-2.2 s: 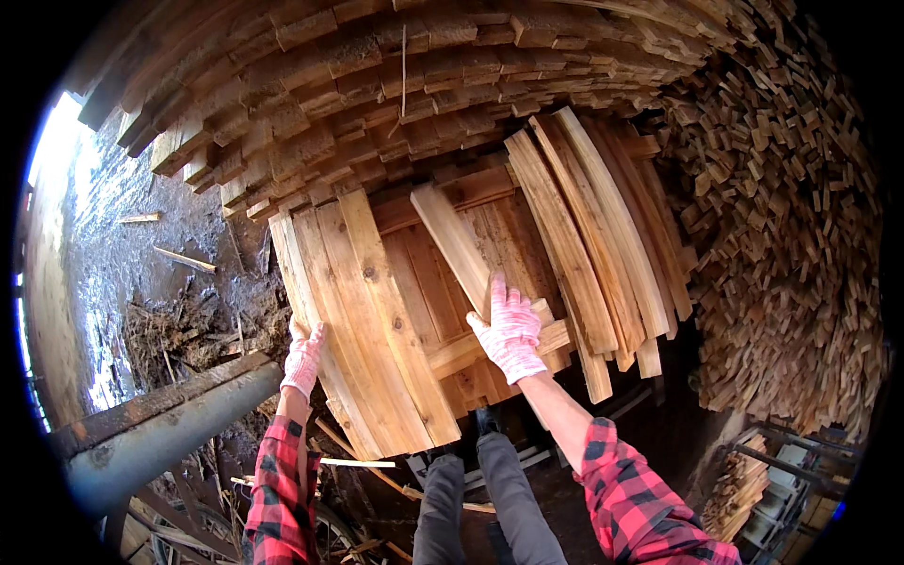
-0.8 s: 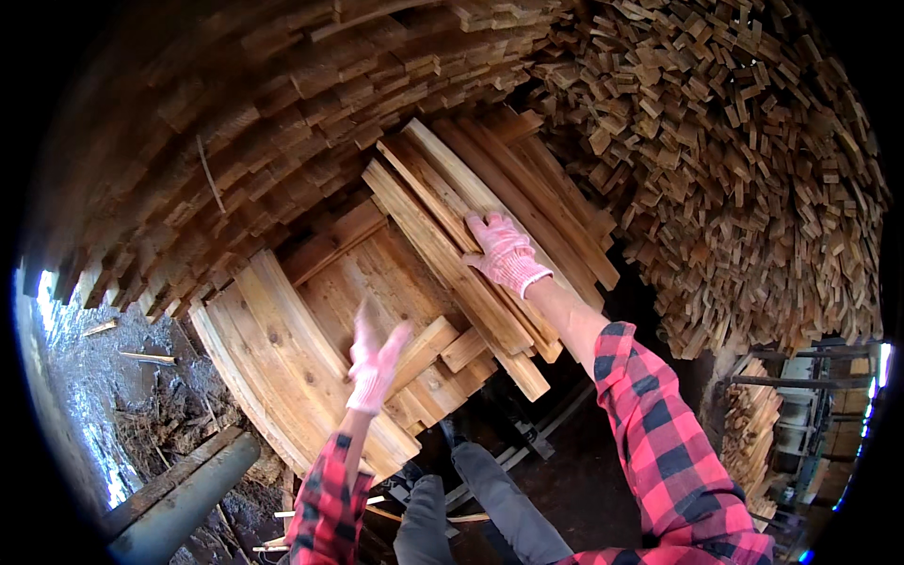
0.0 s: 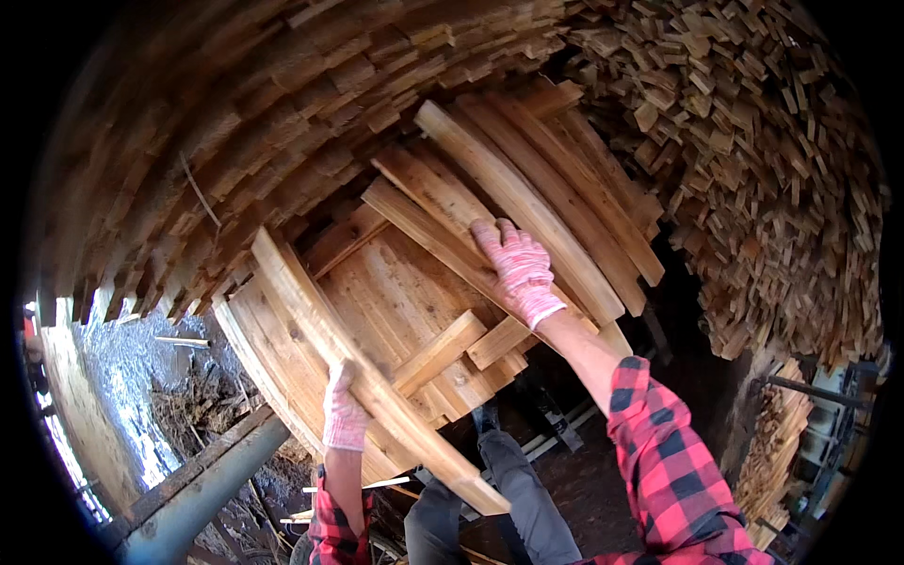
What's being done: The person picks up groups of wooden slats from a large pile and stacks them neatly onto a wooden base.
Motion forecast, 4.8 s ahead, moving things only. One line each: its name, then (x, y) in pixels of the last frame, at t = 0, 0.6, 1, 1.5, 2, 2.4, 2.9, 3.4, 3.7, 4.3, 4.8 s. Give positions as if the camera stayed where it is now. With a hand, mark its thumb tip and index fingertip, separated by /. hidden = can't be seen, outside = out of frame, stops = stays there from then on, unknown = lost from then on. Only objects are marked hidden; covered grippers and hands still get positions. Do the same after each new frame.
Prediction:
long wooden slat: (360, 374) (337, 401) stops
brown wooden slat: (487, 247) (366, 312) (371, 330) (371, 330) hidden hidden hidden hidden hidden hidden hidden
tan wooden slat: (452, 254) (452, 254) (466, 255) (430, 264) (371, 331) (371, 331) hidden hidden hidden hidden hidden
thick pale wooden slat: (530, 205) (530, 205) (530, 205) (530, 205) (503, 224) (433, 269) (386, 323) (386, 323) hidden hidden hidden
golden wooden slat: hidden (487, 260) (487, 260) (487, 260) (487, 260) (487, 260) (489, 262) (392, 317) (392, 317) hidden hidden
knotted pale wooden slat: hidden hidden hidden hidden hidden (526, 249) (526, 249) (521, 245) (424, 275) (415, 308) (415, 308)
light brown wooden slat: hidden hidden hidden hidden hidden hidden hidden hidden (514, 219) (457, 259) (429, 271)
thin pale wooden slat: hidden hidden hidden hidden hidden hidden (540, 210) (540, 210) (540, 210) (540, 210) (499, 220)
left hand: (343, 366)/(351, 349) (330, 371)/(326, 361) (328, 371)/(320, 365) (326, 373)/(312, 368) (324, 375)/(313, 370) (327, 375)/(319, 369) (325, 374)/(315, 364) (324, 375)/(313, 365) (323, 376)/(313, 368) stops
right hand: (495, 270)/(480, 222) (380, 339)/(388, 303) (483, 273)/(471, 243) (447, 305)/(445, 255) (488, 252)/(486, 206) (435, 302)/(440, 261) (484, 269)/(473, 235) (503, 235)/(502, 202) (410, 289)/(416, 242) (457, 270)/(457, 232) (502, 236)/(497, 203)

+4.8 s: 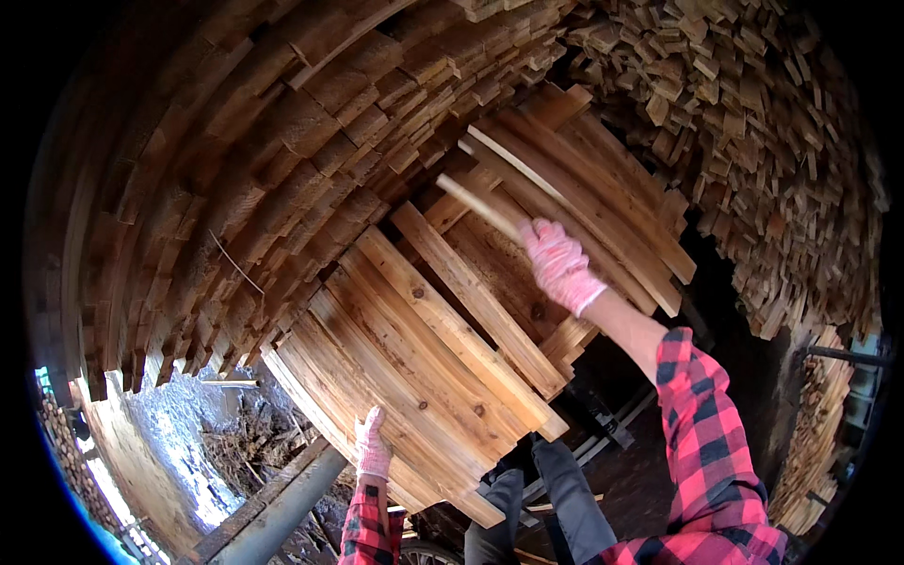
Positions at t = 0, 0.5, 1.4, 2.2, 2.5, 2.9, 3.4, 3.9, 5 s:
long wooden slat: (395, 424) (395, 425) (396, 424) (397, 427) (395, 424) (392, 423) (393, 421) (397, 420) (467, 373)
thin pale wooden slat: (530, 240) (476, 301) (475, 300) hidden hidden hidden hidden hidden hidden
pinkish wooden slat: (576, 219) (576, 219) (547, 226) (506, 296) (506, 296) (506, 296) (506, 296) (506, 296) hidden
light wooden slat: hidden hidden (583, 208) (583, 208) (579, 206) (584, 191) (517, 275) (517, 275) hidden
reddish brown wooden slat: hidden (604, 190) (604, 190) (604, 190) (604, 190) (598, 182) (589, 194) (530, 254) (536, 256)
left hand: (380, 410)/(364, 406) (379, 408)/(368, 403) (374, 414)/(364, 402) (373, 411)/(365, 400) (372, 413)/(366, 399) (371, 413)/(358, 404) (371, 411)/(362, 400) (378, 408)/(361, 404) (450, 346)/(429, 323)
right hand: (535, 255)/(525, 223) (451, 296)/(454, 269) (532, 230)/(555, 202) (505, 256)/(515, 222) (575, 213)/(561, 182) (586, 208)/(577, 170) (556, 211)/(564, 186) (531, 250)/(519, 234) (538, 271)/(528, 237)

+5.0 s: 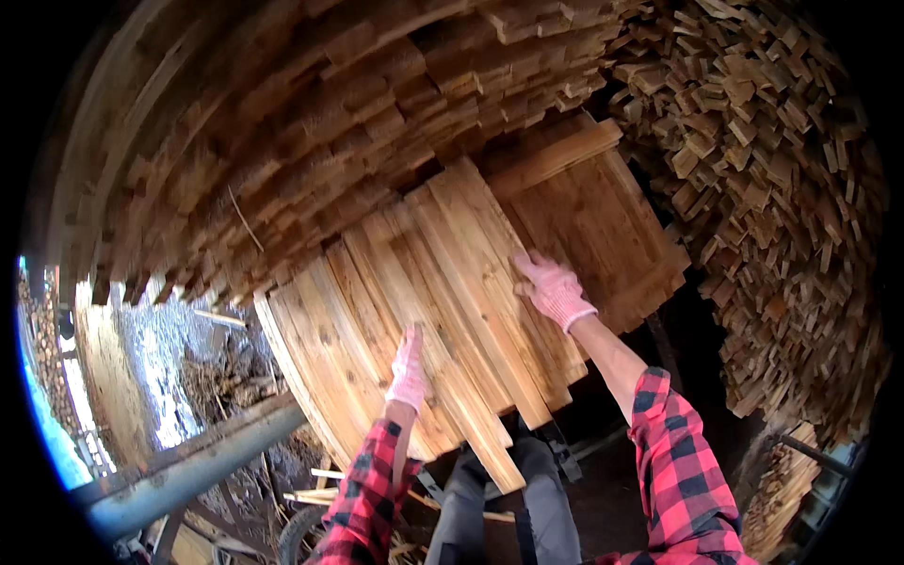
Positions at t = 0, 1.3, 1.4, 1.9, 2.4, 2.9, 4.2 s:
long wooden slat: (431, 367) (585, 307) (579, 259) (544, 261) (559, 269) hidden hidden
left hand: (423, 339)/(409, 314) (499, 322)/(442, 266) (499, 327)/(438, 270) (499, 332)/(438, 273) (589, 290)/(544, 212) (781, 318)/(738, 205) (824, 279)/(798, 244)
right hand: (518, 290)/(517, 256) (570, 332)/(589, 315) (585, 272)/(597, 266) (532, 260)/(546, 257) (718, 377)/(738, 350) unknown

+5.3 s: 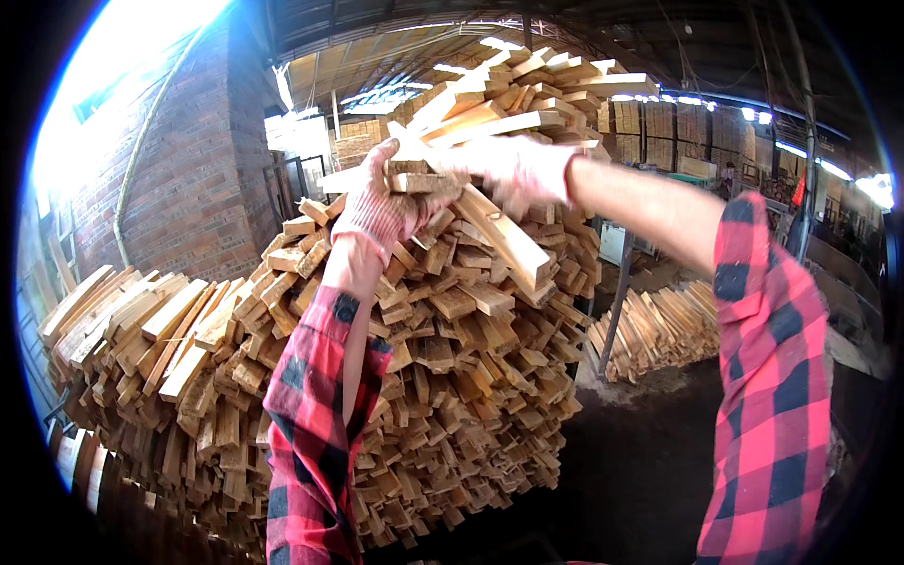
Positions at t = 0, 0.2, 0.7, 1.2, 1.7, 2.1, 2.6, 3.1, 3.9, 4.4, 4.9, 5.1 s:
bundle of wooden slats: (445, 184) (432, 197) (410, 186) (400, 190) (408, 259) (408, 257) (287, 445) outside outside outside outside outside
left hand: (389, 137)/(427, 147) (397, 154)/(409, 165) (351, 150)/(360, 162) (371, 178)/(390, 206) (422, 298)/(421, 297) (422, 352)/(395, 331) (312, 515)/(264, 451) outside outside outside outside outside
right hand: (439, 176)/(444, 160) (427, 226)/(435, 209) (472, 262)/(466, 235) (419, 179)/(404, 175) (462, 293)/(436, 272) (448, 304)/(440, 250) (355, 546)/(335, 493) outside outside outside outside outside

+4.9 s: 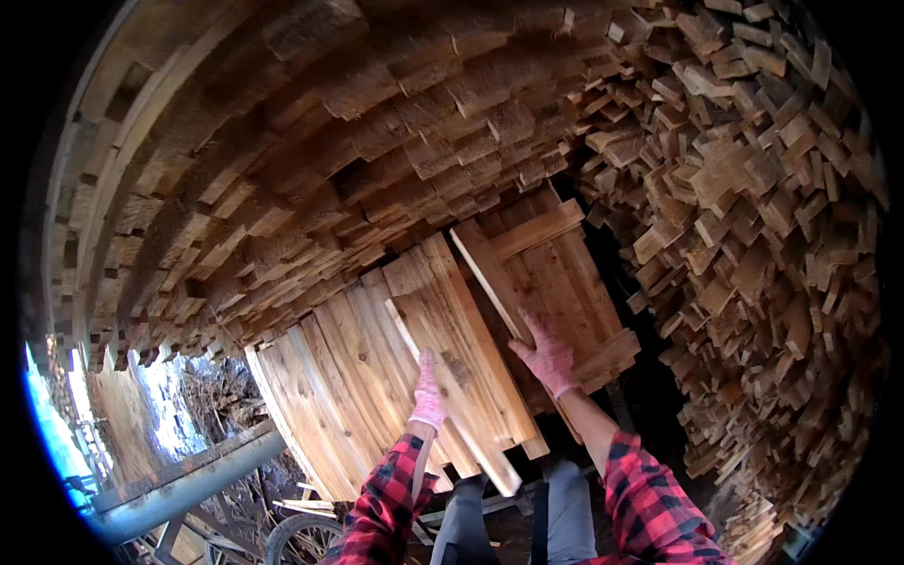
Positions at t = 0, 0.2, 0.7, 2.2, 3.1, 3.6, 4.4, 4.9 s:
bundle of wooden slats: (473, 370) (469, 363) (527, 319) hidden hidden hidden hidden hidden
bunch of wide wooden slats: hidden hidden hidden hidden hidden hidden (659, 346) (445, 359)
left hand: (424, 351)/(446, 352) (424, 349)/(438, 351) (484, 392)/(438, 337) unknown
right hand: (510, 343)/(522, 307) (487, 343)/(502, 309) (522, 322)/(533, 293) unknown

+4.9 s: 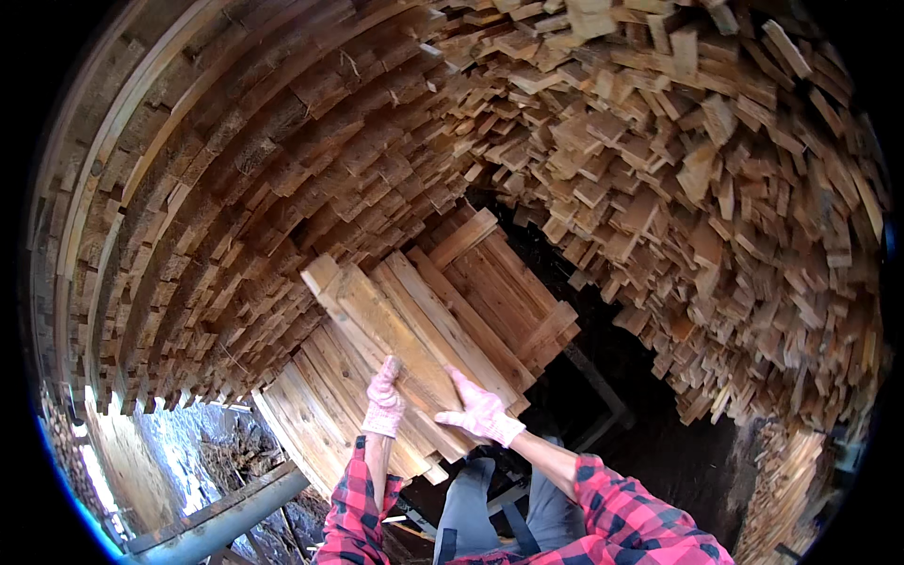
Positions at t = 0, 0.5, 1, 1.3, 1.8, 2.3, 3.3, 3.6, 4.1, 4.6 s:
bunch of wide wooden slats: (395, 353) (443, 358) (495, 306) (476, 307) hidden hidden hidden hidden hidden hidden
left hand: (398, 363)/(404, 354) (403, 351)/(430, 353) (476, 353)/(426, 337) (473, 376)/(419, 345) (456, 349)/(431, 336) (725, 218)/(690, 129) unknown
right hand: (437, 416)/(451, 367) (466, 341)/(470, 319) (491, 322)/(503, 285) (474, 317)/(467, 287) (474, 328)/(475, 278) unknown

